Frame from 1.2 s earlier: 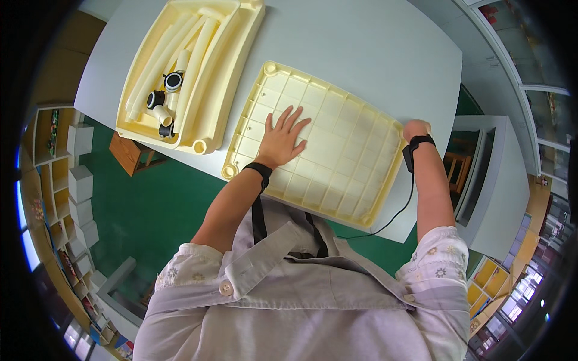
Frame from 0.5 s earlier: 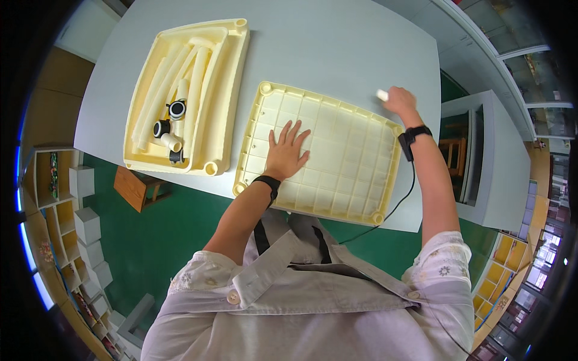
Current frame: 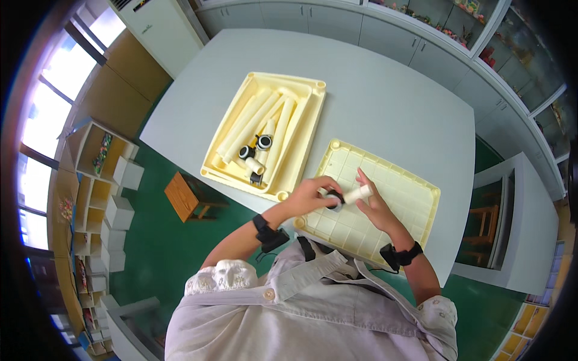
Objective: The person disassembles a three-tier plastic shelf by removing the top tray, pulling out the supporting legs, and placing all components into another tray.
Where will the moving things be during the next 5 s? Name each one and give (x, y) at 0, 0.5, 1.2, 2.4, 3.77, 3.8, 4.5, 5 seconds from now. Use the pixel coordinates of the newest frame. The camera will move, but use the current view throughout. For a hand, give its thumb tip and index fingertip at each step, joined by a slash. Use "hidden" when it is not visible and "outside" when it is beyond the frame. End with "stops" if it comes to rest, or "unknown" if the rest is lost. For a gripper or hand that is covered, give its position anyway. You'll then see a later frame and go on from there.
cream plastic shelf tray with gridded underside: (372, 204) (372, 204) (386, 176) (374, 181) (388, 190) (384, 189) (376, 176) (373, 173)
stacked cream trays holding tubes and casters: (262, 135) (262, 135) (262, 135) (262, 135) (262, 135) (262, 135) (275, 135) (284, 143)
black and white caster wheel with cream stem: (340, 199) (249, 135) (249, 135) (249, 135) (249, 135) (249, 135) (261, 140) (278, 152)
left hand: (336, 201)/(338, 190) (289, 172)/(292, 156) (339, 133)/(343, 143) (325, 233)/(334, 222) (355, 226)/(358, 206) (351, 225)/(354, 205) (230, 136)/(231, 123) (231, 161)/(239, 157)
right hand: (356, 202)/(363, 172) (400, 253)/(421, 242) (405, 236)/(420, 238) (386, 247)/(392, 244) (365, 250)/(367, 225) (361, 250)/(363, 225) (328, 235)/(332, 211) (310, 173)/(323, 164)

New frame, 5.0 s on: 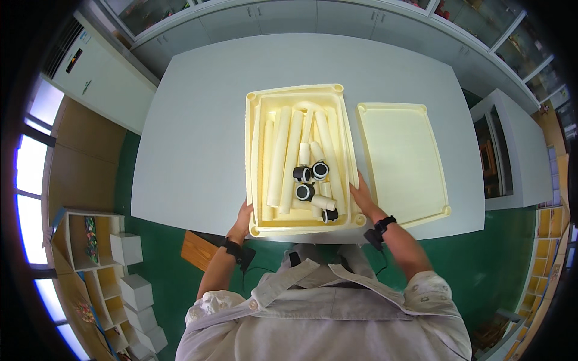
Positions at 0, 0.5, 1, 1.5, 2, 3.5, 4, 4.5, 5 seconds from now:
stacked cream trays holding tubes and casters: (301, 161) (307, 150) (329, 160) (323, 161) (338, 164) (346, 149) (352, 148) stops
black and white caster wheel with cream stem: (302, 172) (309, 168) (332, 172) (325, 175) (338, 178) (342, 147) (352, 145) stops
left hand: (258, 203)/(261, 193) (259, 205)/(257, 186) (274, 212)/(272, 191) (258, 189)/(275, 188) (264, 178)/(286, 182) (273, 213)/(282, 205) (301, 228)/(296, 210) (300, 228)/(294, 206) (298, 227)/(292, 205)
right hand: (347, 182)/(352, 168) (363, 175)/(367, 159) (387, 175)/(386, 157) (382, 185)/(376, 173) (389, 202)/(386, 191) (407, 234)/(412, 215) (391, 233)/(406, 217) (402, 233)/(420, 200) (397, 235)/(408, 214)

